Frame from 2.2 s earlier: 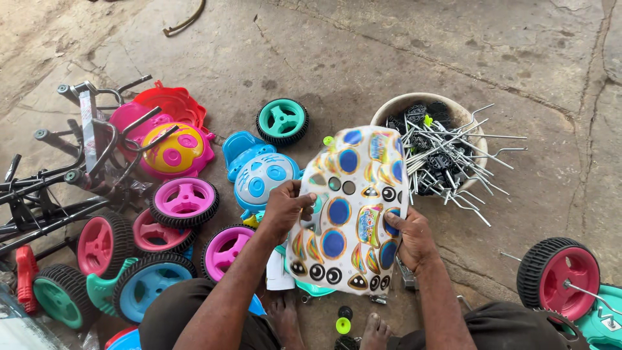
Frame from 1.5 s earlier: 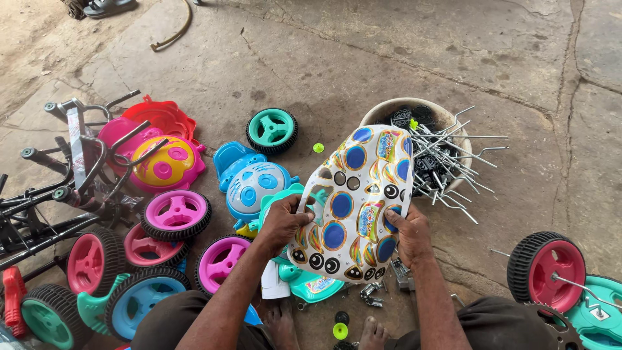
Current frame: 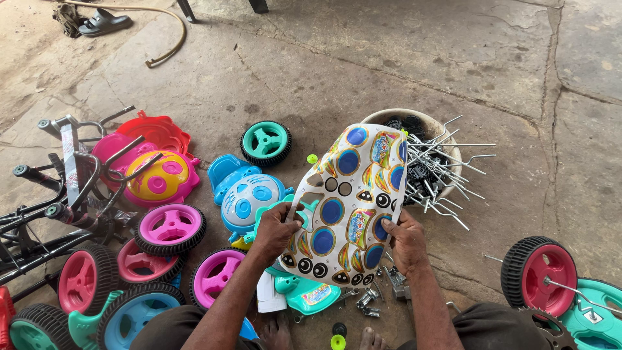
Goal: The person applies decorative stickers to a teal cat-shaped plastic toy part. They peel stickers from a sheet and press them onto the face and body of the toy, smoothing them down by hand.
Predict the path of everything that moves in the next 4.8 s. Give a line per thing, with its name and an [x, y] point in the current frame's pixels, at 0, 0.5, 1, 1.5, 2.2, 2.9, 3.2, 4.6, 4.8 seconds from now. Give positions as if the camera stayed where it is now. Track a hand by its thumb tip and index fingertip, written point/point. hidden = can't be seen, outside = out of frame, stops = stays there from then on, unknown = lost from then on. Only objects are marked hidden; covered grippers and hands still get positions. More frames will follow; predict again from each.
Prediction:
white sheet of colorful stickers: [347, 206] [348, 201] [350, 201] [334, 218] [332, 217] [335, 221] [330, 231] [327, 258] [327, 260]
left hand: [300, 224]/[303, 209] [300, 224]/[302, 207] [300, 225]/[302, 207] [294, 207]/[294, 199] [294, 208]/[292, 198] [300, 214]/[304, 212] [305, 217]/[309, 217] [328, 242]/[333, 237] [328, 241]/[335, 236]
right hand: [383, 221]/[381, 210] [384, 221]/[380, 211] [383, 221]/[382, 212] [373, 231]/[367, 222] [376, 230]/[369, 219] [373, 236]/[368, 228] [382, 222]/[393, 208] [340, 239]/[339, 231] [339, 239]/[338, 231]

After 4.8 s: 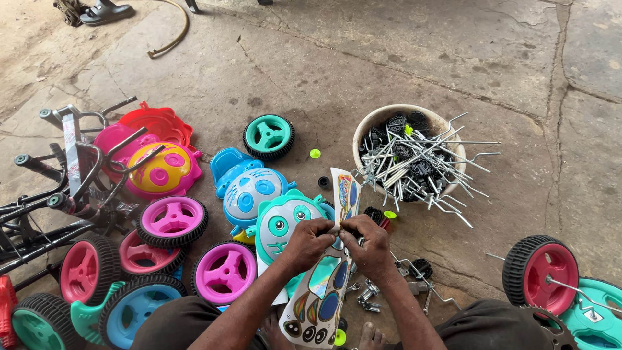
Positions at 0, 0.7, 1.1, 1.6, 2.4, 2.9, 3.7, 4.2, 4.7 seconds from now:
white sheet of colorful stickers: [331, 255] [330, 261] [331, 253] [333, 249] [335, 257] [337, 256] [337, 255] [334, 251] [370, 281]
small rainbow mouth sticker: hidden hidden hidden hidden hidden hidden hidden [382, 218] [346, 239]
left hand: [333, 236]/[339, 231] [336, 238]/[341, 224] [334, 235]/[338, 223] [325, 226]/[334, 229] [338, 235]/[344, 230] [340, 236]/[345, 231] [335, 241]/[342, 235] [344, 240]/[351, 232] [317, 237]/[331, 239]
right hand: [343, 234]/[343, 226] [345, 231]/[344, 224] [347, 228]/[343, 220] [350, 229]/[356, 214] [345, 234]/[344, 224] [345, 233]/[345, 224] [359, 224]/[356, 226] [395, 215]/[387, 217] [354, 241]/[354, 234]

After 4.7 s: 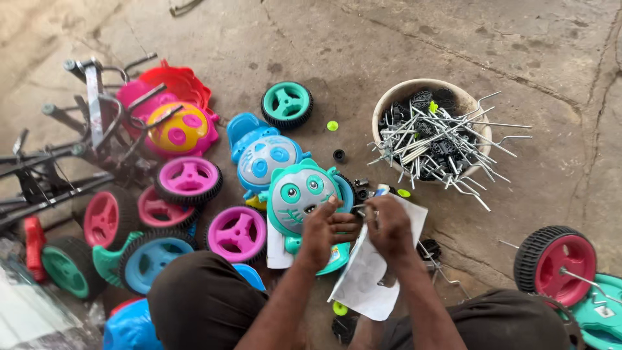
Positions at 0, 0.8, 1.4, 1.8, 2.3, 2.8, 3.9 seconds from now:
small rainbow mouth sticker: [360, 206] [336, 219] [330, 219] [332, 218] [312, 226] stops
left hand: [330, 202]/[344, 207] [331, 211]/[323, 196] [320, 198]/[319, 184] [309, 193]/[304, 187] [286, 208]/[259, 204] [295, 197]/[253, 196] [302, 205]/[254, 192]
right hand: [368, 208]/[369, 202] [341, 218]/[341, 211] [345, 209]/[340, 210] [340, 210]/[338, 213] [313, 215]/[313, 217] [314, 214]/[315, 215] [315, 222]/[314, 221]

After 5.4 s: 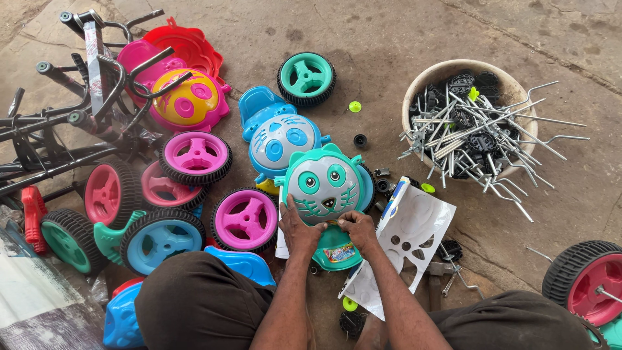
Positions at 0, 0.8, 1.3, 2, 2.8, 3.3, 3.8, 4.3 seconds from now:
small rainbow mouth sticker: [331, 223] [334, 221] [333, 216] [344, 245] [326, 241] [323, 232] [320, 227] [323, 226]
left hand: [333, 219]/[284, 178] [309, 222]/[294, 230] [315, 225]/[319, 238] [304, 252]/[272, 245] [304, 222]/[313, 212] [307, 216]/[312, 211] [311, 219]/[301, 212] [321, 219]/[302, 217]
right hand: [334, 216]/[334, 216] [334, 214]/[333, 215] [334, 210]/[338, 210] [344, 237]/[343, 231] [334, 230]/[330, 231] [322, 223]/[321, 224] [325, 218]/[325, 217] [325, 218]/[327, 218]

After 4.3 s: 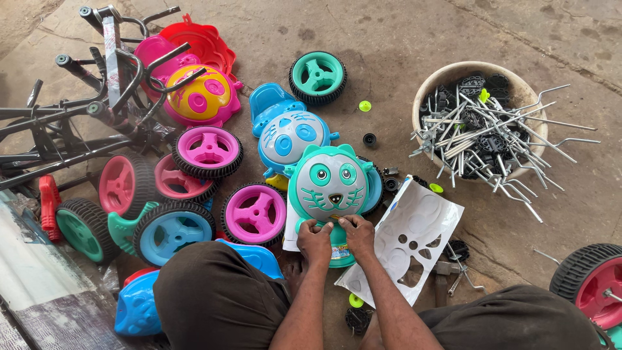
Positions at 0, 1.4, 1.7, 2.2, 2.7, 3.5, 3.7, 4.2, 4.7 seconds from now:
teal cat-shaped plastic toy part: [332, 200] [327, 194] [342, 196] [375, 147] [459, 257] [467, 267] [471, 268] [480, 277] [484, 284]
small rainbow mouth sticker: [335, 219] [330, 204] [349, 206] [394, 167] [501, 310] [504, 331] [503, 328] [511, 336] [506, 334]
left hand: [333, 212]/[314, 210] [300, 185]/[286, 187] [310, 168]/[308, 187] [321, 149]/[329, 150] [410, 245]/[416, 237] [418, 279]/[413, 246] [419, 280]/[412, 248] [425, 289]/[419, 254] [424, 289]/[417, 256]
right hand: [337, 212]/[338, 213] [362, 190]/[365, 193] [378, 191]/[365, 195] [496, 199]/[505, 185] outside/[572, 335] [507, 338]/[517, 326] [505, 334]/[512, 322] [515, 342]/[524, 330] [509, 335]/[506, 331]

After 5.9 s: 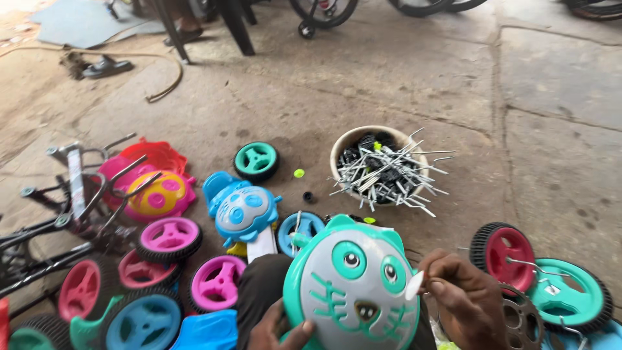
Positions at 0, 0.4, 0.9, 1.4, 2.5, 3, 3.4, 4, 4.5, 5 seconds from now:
teal cat-shaped plastic toy part: [355, 311] [347, 321] [347, 321] [347, 321] [356, 293] stops
small rainbow mouth sticker: [414, 286] [404, 294] [377, 325] outside [364, 319] [366, 316] [367, 317] [365, 316] [360, 313] [360, 312]
left hand: [307, 323]/[295, 294] [283, 319]/[263, 294] outside/[384, 316] outside/[317, 339] [329, 331]/[334, 286] [345, 329]/[336, 299] [343, 343]/[356, 328] [342, 339]/[358, 320] [341, 335]/[352, 307] [340, 336]/[351, 307]
right hand: [440, 289]/[432, 283] [429, 297]/[425, 295] outside/[404, 341] outside [374, 315]/[376, 315] [370, 317]/[379, 323] [378, 315]/[374, 319] [376, 313]/[375, 317] [371, 313]/[375, 315] [368, 315]/[378, 317]

